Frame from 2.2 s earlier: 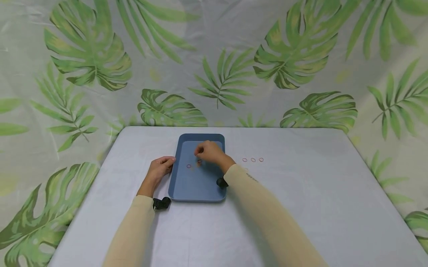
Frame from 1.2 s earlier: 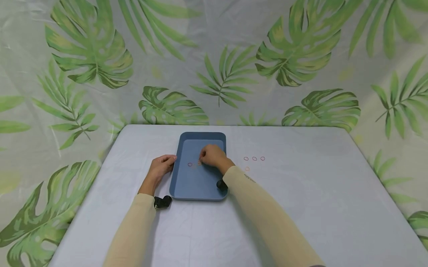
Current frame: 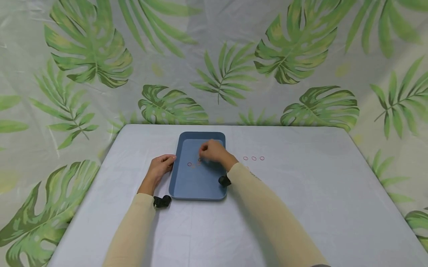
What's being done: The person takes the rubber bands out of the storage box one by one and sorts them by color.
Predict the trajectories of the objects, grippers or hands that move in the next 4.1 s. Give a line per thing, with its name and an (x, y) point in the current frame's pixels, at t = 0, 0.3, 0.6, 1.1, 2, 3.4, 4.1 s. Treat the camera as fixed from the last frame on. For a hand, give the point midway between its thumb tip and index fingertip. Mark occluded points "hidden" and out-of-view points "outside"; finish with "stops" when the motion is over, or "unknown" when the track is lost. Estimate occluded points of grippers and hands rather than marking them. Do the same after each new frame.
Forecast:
orange rubber band: (200, 157) (203, 151) (209, 146) (234, 147) (258, 165) hidden hidden
right hand: (203, 154) (206, 149) (212, 144) (236, 144) (261, 162) (252, 156) (235, 154)

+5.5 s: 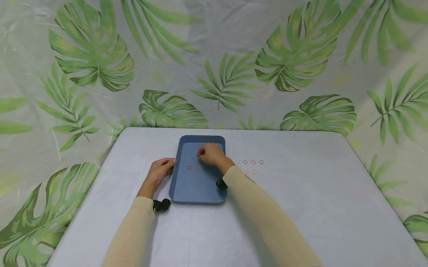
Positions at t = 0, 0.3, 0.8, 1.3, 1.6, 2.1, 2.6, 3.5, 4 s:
red rubber band: (199, 162) (199, 162) (200, 163) (200, 162) (201, 155) (206, 147) (240, 145) (272, 160) (270, 160)
right hand: (203, 156) (204, 159) (203, 160) (207, 160) (204, 153) (209, 146) (242, 144) (274, 158) (272, 158)

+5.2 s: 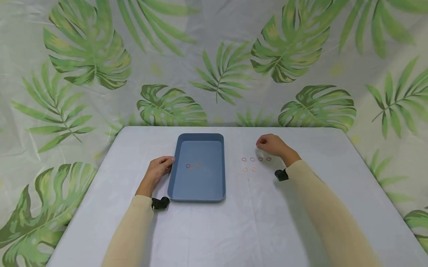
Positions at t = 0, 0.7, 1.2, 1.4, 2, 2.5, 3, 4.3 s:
red rubber band: (188, 165) (188, 165) (188, 165) (188, 165) (188, 165) (188, 165) (188, 164) (227, 152)
right hand: (259, 146) (211, 145) (197, 151) (195, 155) (193, 159) (192, 163) (193, 163) (228, 150)

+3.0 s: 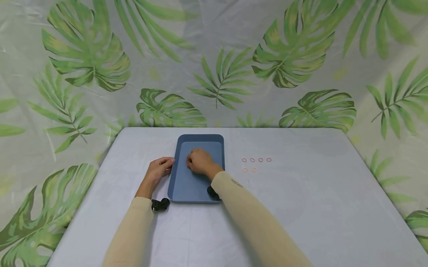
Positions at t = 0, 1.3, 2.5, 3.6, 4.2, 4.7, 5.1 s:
red rubber band: (188, 165) (227, 154) (282, 159) (277, 159) stops
right hand: (192, 164) (228, 152) (285, 156) (279, 157) (280, 158) (276, 151) (258, 140)

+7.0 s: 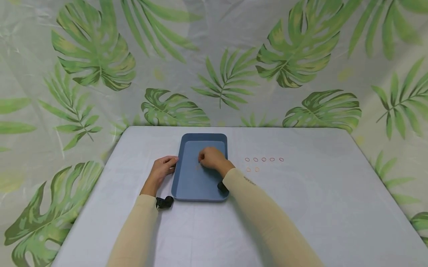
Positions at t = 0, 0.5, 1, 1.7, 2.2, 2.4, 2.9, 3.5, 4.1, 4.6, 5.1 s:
orange rubber band: (200, 164) (200, 163) (201, 161) (212, 155) (248, 160) (260, 164) (270, 169) (267, 169) stops
right hand: (204, 161) (204, 162) (204, 160) (215, 155) (250, 159) (263, 162) (274, 168) (270, 167) (268, 167) (269, 167) (266, 163)

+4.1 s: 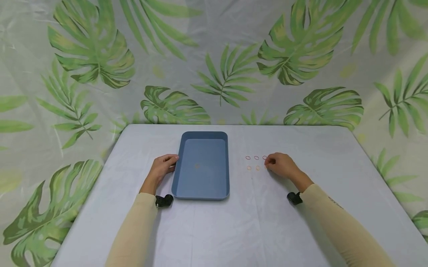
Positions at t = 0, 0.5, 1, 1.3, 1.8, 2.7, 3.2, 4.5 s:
orange rubber band: (197, 166) (197, 166) (197, 166) (197, 166) (197, 166) (197, 166) (198, 164) (208, 156)
right hand: (269, 165) (270, 166) (266, 161) (252, 152) (215, 145) (199, 157) (201, 163) (211, 153)

